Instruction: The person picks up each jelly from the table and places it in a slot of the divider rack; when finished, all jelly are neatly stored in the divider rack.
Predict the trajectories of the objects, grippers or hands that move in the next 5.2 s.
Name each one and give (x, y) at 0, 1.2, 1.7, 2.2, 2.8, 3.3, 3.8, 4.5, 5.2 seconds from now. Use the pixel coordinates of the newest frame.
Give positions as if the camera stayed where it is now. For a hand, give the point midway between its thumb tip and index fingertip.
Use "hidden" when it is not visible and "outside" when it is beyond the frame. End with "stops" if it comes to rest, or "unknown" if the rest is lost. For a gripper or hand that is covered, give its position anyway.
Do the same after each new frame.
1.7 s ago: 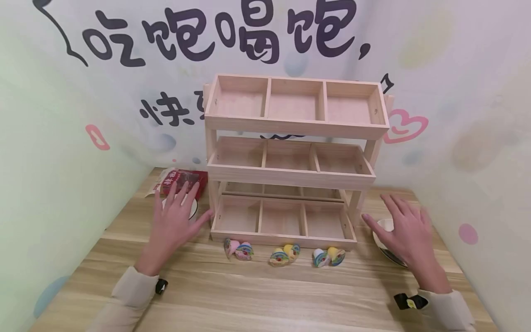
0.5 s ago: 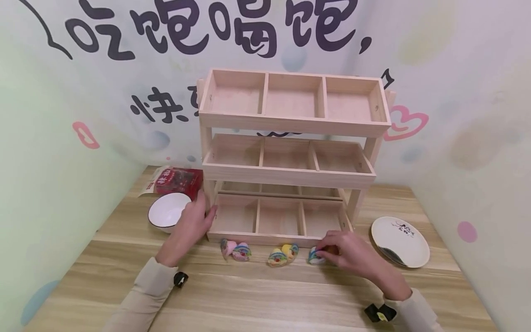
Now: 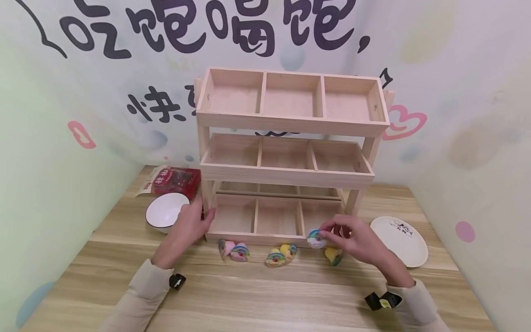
pale lilac jelly cup: (316, 239) (315, 219) stops
yellow jelly cup: (334, 255) (334, 255) (334, 255) (334, 255) (334, 255) (332, 258) (327, 262) (333, 225) (327, 223)
left hand: (210, 205) (212, 215) stops
right hand: (320, 234) (315, 214) (308, 221) (305, 221) (316, 220) (331, 252) (326, 257) (333, 221) (329, 219)

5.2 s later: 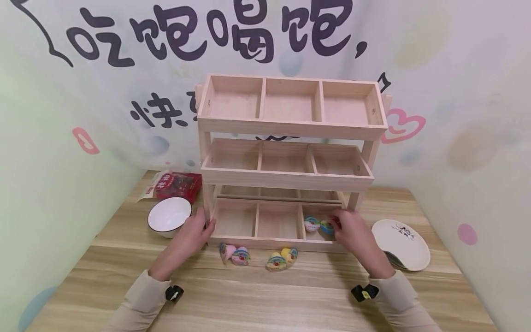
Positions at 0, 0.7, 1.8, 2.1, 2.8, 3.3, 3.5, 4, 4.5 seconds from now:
right hand: (330, 223) (324, 227) (322, 226) (323, 227) (320, 222) (290, 251) (287, 256) (290, 260) (291, 255)

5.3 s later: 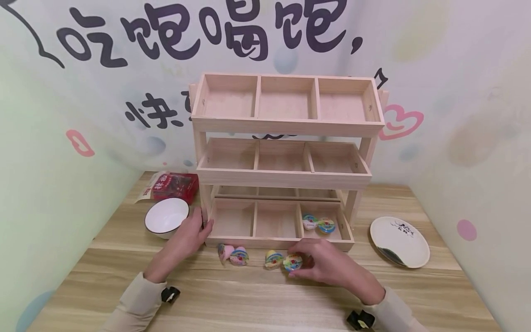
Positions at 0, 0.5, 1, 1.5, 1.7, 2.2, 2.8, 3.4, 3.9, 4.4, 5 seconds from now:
yellow jelly cup: (292, 263) (291, 258) (294, 233) (291, 224) stops
right hand: (288, 265) (285, 259) (288, 233) (286, 224) (284, 221) (284, 220) (286, 221) (280, 227) (271, 259) (271, 256) (270, 254)

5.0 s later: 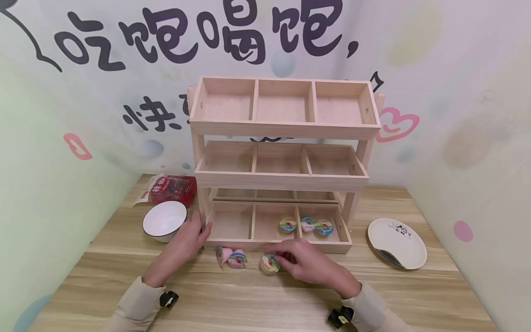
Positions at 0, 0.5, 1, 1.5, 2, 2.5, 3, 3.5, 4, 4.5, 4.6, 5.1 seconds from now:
yellow jelly cup: (270, 264) (270, 266) (272, 266) (270, 259) (267, 242) (268, 226) (269, 223) stops
right hand: (268, 257) (266, 258) (265, 268) (263, 261) (262, 244) (262, 228) (264, 224) stops

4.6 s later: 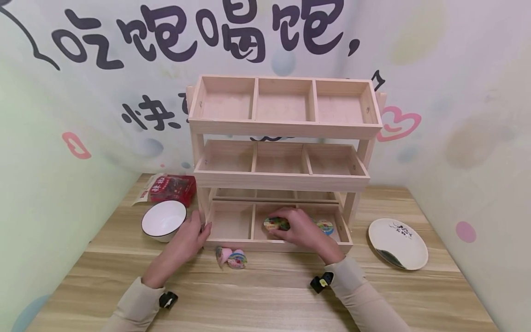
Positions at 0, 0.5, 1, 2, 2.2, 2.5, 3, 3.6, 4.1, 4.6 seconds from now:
pink jelly cup: (237, 259) (237, 259) (237, 259) (239, 265) (239, 266) (240, 267) (243, 263) (246, 266) (244, 265) (244, 240)
right hand: (268, 226) (268, 225) (251, 230) (232, 263) (235, 260) (235, 259) (238, 265) (241, 268) (238, 268) (239, 242)

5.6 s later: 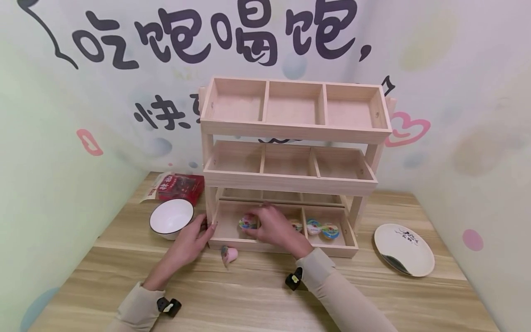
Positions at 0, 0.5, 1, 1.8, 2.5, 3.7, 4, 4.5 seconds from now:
right hand: (243, 224) (245, 226) (246, 226) (226, 253) (231, 260) (231, 263) (236, 268) (228, 261)

